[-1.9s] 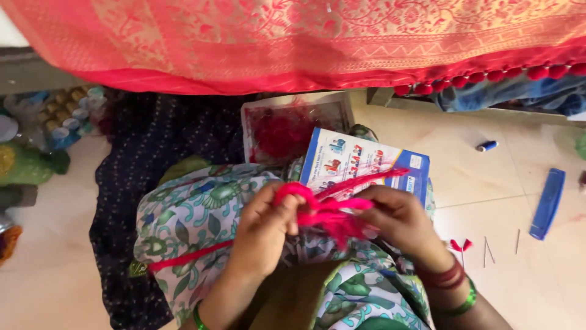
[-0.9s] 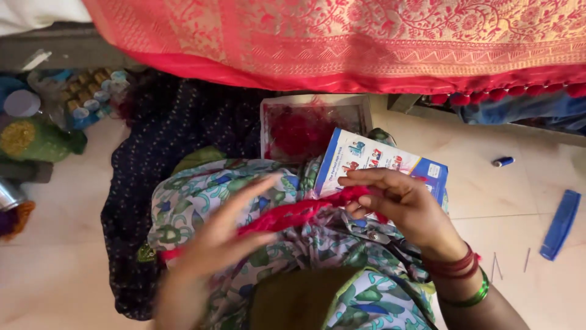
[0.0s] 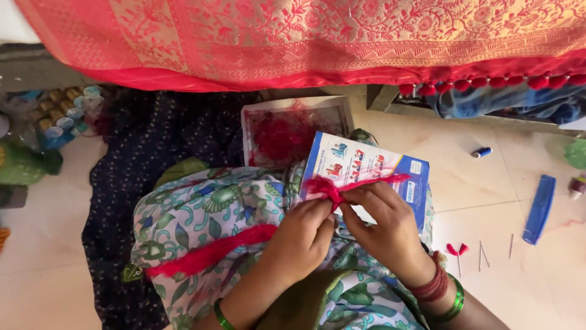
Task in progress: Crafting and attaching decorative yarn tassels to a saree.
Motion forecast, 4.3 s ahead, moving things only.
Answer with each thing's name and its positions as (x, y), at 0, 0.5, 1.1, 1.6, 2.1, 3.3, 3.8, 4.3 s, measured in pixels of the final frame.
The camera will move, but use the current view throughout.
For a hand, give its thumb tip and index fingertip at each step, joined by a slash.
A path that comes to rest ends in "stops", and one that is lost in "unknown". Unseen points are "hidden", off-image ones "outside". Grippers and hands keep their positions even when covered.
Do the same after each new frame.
thick red yarn skein: (270, 233) (257, 235) (256, 238) (255, 239) (258, 238) (326, 188) (264, 188) (311, 221)
left hand: (330, 216)/(333, 212) (332, 212)/(330, 202) (324, 207)/(319, 203) (336, 210)/(334, 204) (326, 205)/(332, 209) (337, 204)/(333, 201) (152, 202)/(159, 192) (241, 253)/(231, 207)
right hand: (345, 205)/(346, 191) (348, 215)/(349, 204) (345, 213)/(345, 203) (353, 206)/(347, 199) (349, 207)/(345, 197) (374, 187)/(347, 168) (386, 199)/(377, 208) (371, 206)/(373, 224)

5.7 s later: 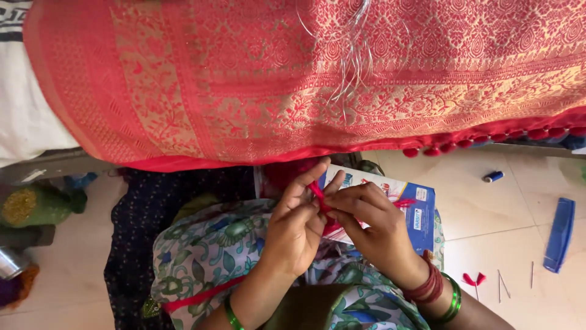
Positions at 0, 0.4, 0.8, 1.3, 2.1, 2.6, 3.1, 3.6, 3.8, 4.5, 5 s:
thick red yarn skein: (320, 199) (329, 209) (333, 214) (342, 219) (334, 210) (334, 208) (325, 214) (336, 208) (326, 207) (323, 219) (331, 217)
left hand: (319, 204)/(324, 166) (323, 206)/(319, 176) (331, 214)/(330, 204) (337, 218)/(336, 216) (329, 209)/(328, 211) (321, 208)/(326, 206) (321, 209)/(322, 206) (311, 206)/(313, 213) (269, 185)/(271, 186) (323, 197)/(325, 203) (322, 215)/(317, 193)
right hand: (336, 213)/(331, 199) (344, 204)/(362, 193) (350, 208)/(361, 206) (353, 211)/(362, 196) (351, 212)/(351, 200) (350, 208)/(346, 208) (337, 226)/(339, 200) (367, 195)/(362, 191) (405, 205)/(399, 180) (335, 212)/(322, 201) (375, 193)/(365, 201)

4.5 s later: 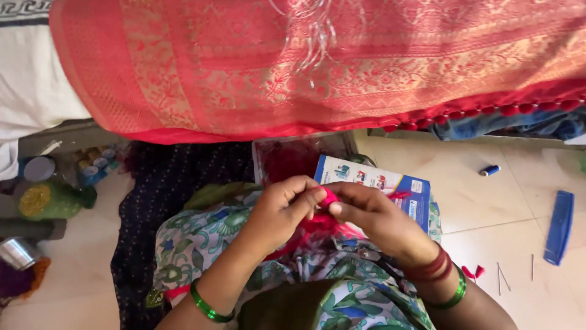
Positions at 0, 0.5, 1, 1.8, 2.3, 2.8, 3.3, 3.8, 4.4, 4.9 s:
thick red yarn skein: (320, 215) (328, 213) (296, 221) (284, 223) (326, 197) (224, 265) (230, 321) (324, 284) (311, 275) (291, 213)
frayed red yarn strand: (284, 251) (284, 251) (284, 251) (284, 251) (284, 251) (284, 251) (284, 251) (289, 221) (272, 240) (272, 240)
left hand: (320, 194)/(322, 200) (318, 212)/(313, 190) (230, 177)/(235, 159) (128, 311)/(102, 289) (289, 225)/(298, 206) (80, 313)/(81, 286) (206, 263)/(200, 259) (220, 245)/(218, 241) (203, 252)/(188, 228) (266, 192)/(282, 209)
right hand: (332, 208)/(320, 198) (371, 189)/(362, 197) (390, 238)/(393, 255) (400, 175)/(395, 193) (450, 157)/(440, 172) (354, 223)/(358, 235) (357, 283)/(329, 277) (366, 287)/(369, 288) (351, 262)/(355, 264) (425, 176)/(421, 196)

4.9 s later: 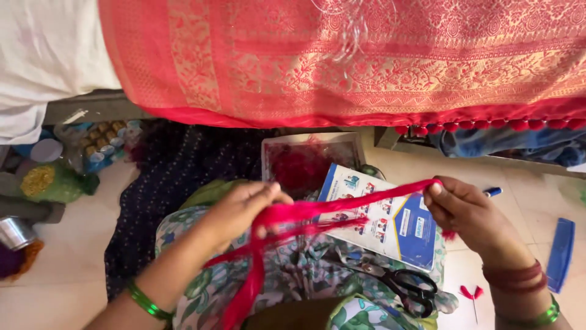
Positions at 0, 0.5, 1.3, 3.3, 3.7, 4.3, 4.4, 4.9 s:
thick red yarn skein: (298, 211) (298, 200) (334, 162) (487, 216) (520, 276) (541, 313) (524, 312) (524, 312)
thin red yarn strand: hidden hidden (277, 183) (189, 195) (201, 188) (222, 176) (238, 187) (276, 221)
left hand: (276, 187)/(288, 206) (300, 148)/(280, 138) (284, 148)/(271, 137) (137, 152)/(145, 155) unknown
right hand: (432, 184)/(427, 204) (362, 194)/(351, 175) (400, 181)/(390, 180) outside/(578, 281) unknown

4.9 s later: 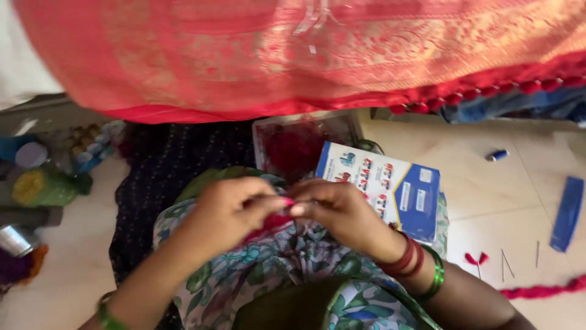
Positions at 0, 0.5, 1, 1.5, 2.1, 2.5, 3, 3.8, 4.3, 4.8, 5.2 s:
thin red yarn strand: (275, 215) (235, 229) (242, 242) (255, 251) (267, 227) (250, 236) (240, 238) (238, 237) (226, 246) (300, 177) (289, 183)
black-handled scissors: (405, 255) (405, 255) (405, 255) (399, 253) (393, 251) (459, 287) (381, 244) (382, 243) (400, 238) (393, 223) (393, 223)
left hand: (278, 205)/(274, 209) (138, 258)/(146, 262) (326, 229)/(317, 199) (344, 252)/(346, 242) (340, 205)/(337, 201) (324, 181)/(318, 181) (317, 168)/(320, 171) (312, 169)/(320, 173) (289, 173)/(295, 179) (293, 181)/(296, 180) (282, 188)/(286, 187)
right hand: (302, 216)/(295, 202) (323, 211)/(323, 220) (325, 225)/(325, 226) (353, 246)/(350, 247) (420, 278)/(413, 260) (483, 315)/(473, 300) (419, 295)/(395, 268) (402, 286)/(391, 264) (397, 273)/(409, 261) (501, 243)/(511, 240) (513, 249)/(518, 246)

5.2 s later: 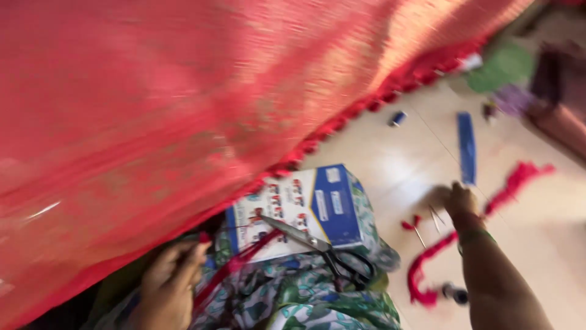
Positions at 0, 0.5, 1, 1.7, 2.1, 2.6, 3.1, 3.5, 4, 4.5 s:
thin red yarn strand: (203, 240) (166, 320) (172, 327) (164, 319) (194, 296) (177, 318) (180, 314) (172, 319) stops
sewing needle: hidden hidden hidden hidden hidden (282, 216) (286, 201) hidden hidden hidden
left hand: (197, 251)/(202, 245) (242, 220)/(245, 223) (263, 251)/(264, 256) (243, 243)/(243, 236) (276, 248)/(274, 245) (269, 248)/(266, 245) (270, 238)/(268, 237) (253, 231)/(254, 231) (251, 237)/(252, 232) (253, 236)/(253, 234)
right hand: (447, 191)/(450, 186) (434, 176)/(435, 168) (267, 263)/(252, 244) (332, 198)/(321, 187) (354, 189)/(350, 178) (341, 194)/(327, 186) (283, 218)/(270, 211) (290, 214)/(282, 205) (271, 244)/(271, 236) (267, 247)/(267, 238)

